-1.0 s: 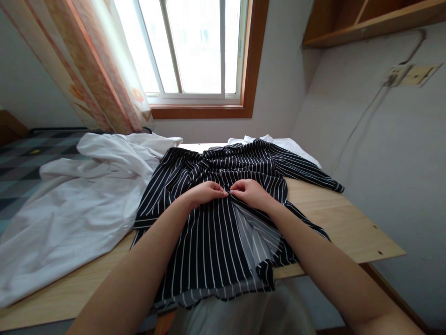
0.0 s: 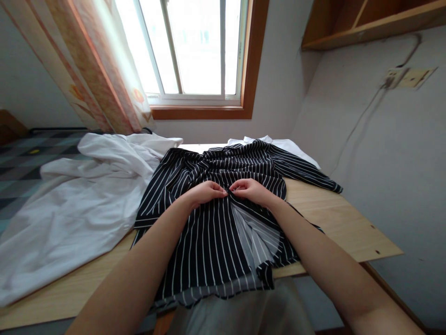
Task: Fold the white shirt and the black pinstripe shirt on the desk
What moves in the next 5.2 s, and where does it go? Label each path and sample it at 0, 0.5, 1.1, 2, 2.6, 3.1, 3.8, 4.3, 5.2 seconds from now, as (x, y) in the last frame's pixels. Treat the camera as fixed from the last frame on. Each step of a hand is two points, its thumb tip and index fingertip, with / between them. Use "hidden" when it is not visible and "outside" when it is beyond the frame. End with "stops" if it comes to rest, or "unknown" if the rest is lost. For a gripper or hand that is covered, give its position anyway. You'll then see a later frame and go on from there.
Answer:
left hand: (230, 196)/(226, 197) (229, 195)/(225, 197) (232, 183)/(224, 196) (229, 190)/(223, 196) (229, 191)/(221, 196) (230, 193)/(221, 197) (235, 194)/(221, 196) (230, 191)/(222, 197) (227, 187)/(223, 190)
right hand: (233, 194)/(229, 192) (230, 194)/(228, 192) (229, 193)/(227, 192) (227, 187)/(231, 195) stops

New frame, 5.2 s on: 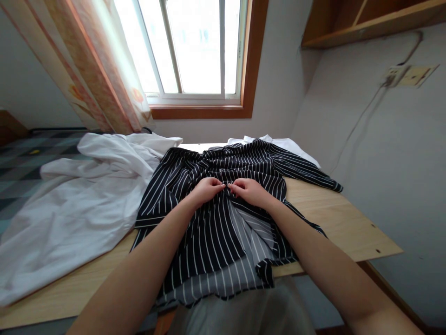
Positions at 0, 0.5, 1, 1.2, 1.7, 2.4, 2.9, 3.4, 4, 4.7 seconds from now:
left hand: (227, 186)/(223, 190) (222, 187)/(218, 183) (221, 219)/(220, 213) (222, 218)/(220, 215) (225, 204)/(221, 205) (227, 195)/(225, 198) (227, 199)/(225, 201) stops
right hand: (229, 187)/(233, 195) (235, 212)/(237, 207) (238, 214)/(236, 206) (239, 212)/(237, 207) (234, 195)/(236, 197) (234, 188)/(234, 193) (230, 194)/(230, 200) (230, 194)/(230, 200) (231, 197)/(228, 197) (228, 198)/(229, 198)

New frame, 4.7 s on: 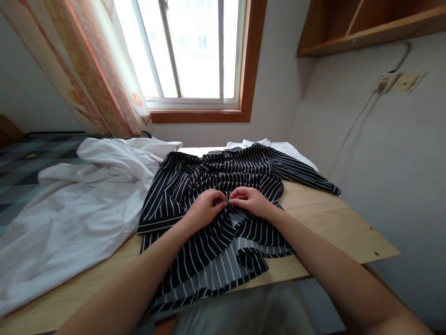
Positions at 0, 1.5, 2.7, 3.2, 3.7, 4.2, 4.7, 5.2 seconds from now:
black pinstripe shirt: (224, 209) (222, 209) (223, 207) (221, 206) (219, 214) (222, 216) (231, 223) (233, 231)
left hand: (226, 203)/(226, 205) (227, 197)/(223, 197) (224, 195)/(222, 190) (217, 192)/(217, 186) (212, 234)/(211, 230) (176, 274)/(180, 252) (138, 286)/(150, 270) (132, 332)/outside
right hand: (229, 202)/(230, 202) (226, 198)/(231, 206) (232, 189)/(231, 200) (229, 210)/(230, 208) (234, 226)/(231, 229) (278, 223)/(284, 227) (338, 215)/(330, 214) (346, 242)/(348, 249)

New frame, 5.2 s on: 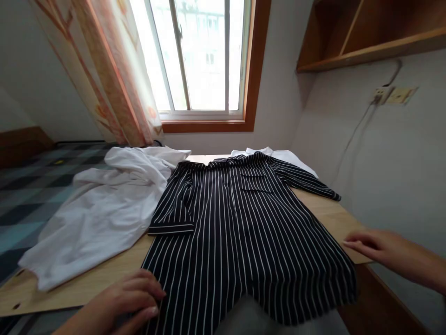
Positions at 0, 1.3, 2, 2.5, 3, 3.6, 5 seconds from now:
left hand: (152, 305)/(155, 321) (234, 247)/(231, 253) (228, 218)/(224, 205) (229, 217)/(224, 203) (222, 192)/(218, 184) (225, 188)/(223, 181) (207, 175)/(206, 176)
right hand: (340, 242)/(343, 249) (256, 225)/(258, 229) (244, 217)/(241, 202) (250, 215)/(245, 203) (251, 195)/(248, 188) (256, 186)/(252, 184) (251, 169)/(250, 172)

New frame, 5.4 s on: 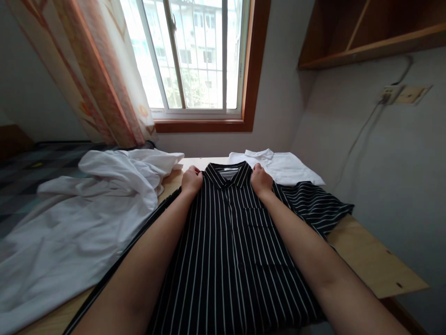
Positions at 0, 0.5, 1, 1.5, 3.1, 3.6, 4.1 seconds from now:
black pinstripe shirt: (233, 244) (232, 242) (234, 244) (235, 244) (232, 252) stops
left hand: (200, 173)/(200, 172) (200, 178)/(203, 173) (233, 190)/(235, 181) (233, 192)/(234, 183) (143, 241)/(135, 251) unknown
right hand: (255, 169)/(254, 169) (253, 172)/(253, 171) (276, 178)/(269, 177) (287, 176)/(290, 179) (237, 198)/(237, 190) stops

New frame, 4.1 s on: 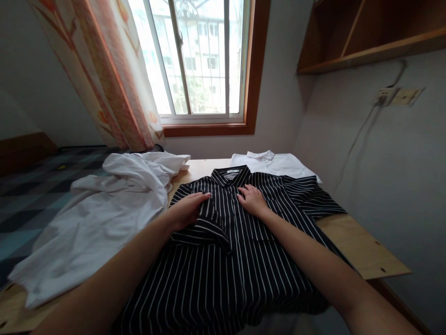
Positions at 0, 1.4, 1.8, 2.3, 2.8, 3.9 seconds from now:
black pinstripe shirt: (235, 243) (238, 241) (254, 244) (251, 246) (251, 248) (259, 249)
left hand: (213, 196)/(211, 202) (211, 189)/(211, 194) (262, 234)/(259, 237) (214, 190)/(221, 186) (209, 188)/(215, 181) (229, 200)/(232, 196)
right hand: (238, 195)/(239, 189) (240, 182)/(237, 192) (231, 204)/(231, 194) (229, 206)/(221, 203) (231, 209)/(223, 204) (240, 211)/(234, 211)

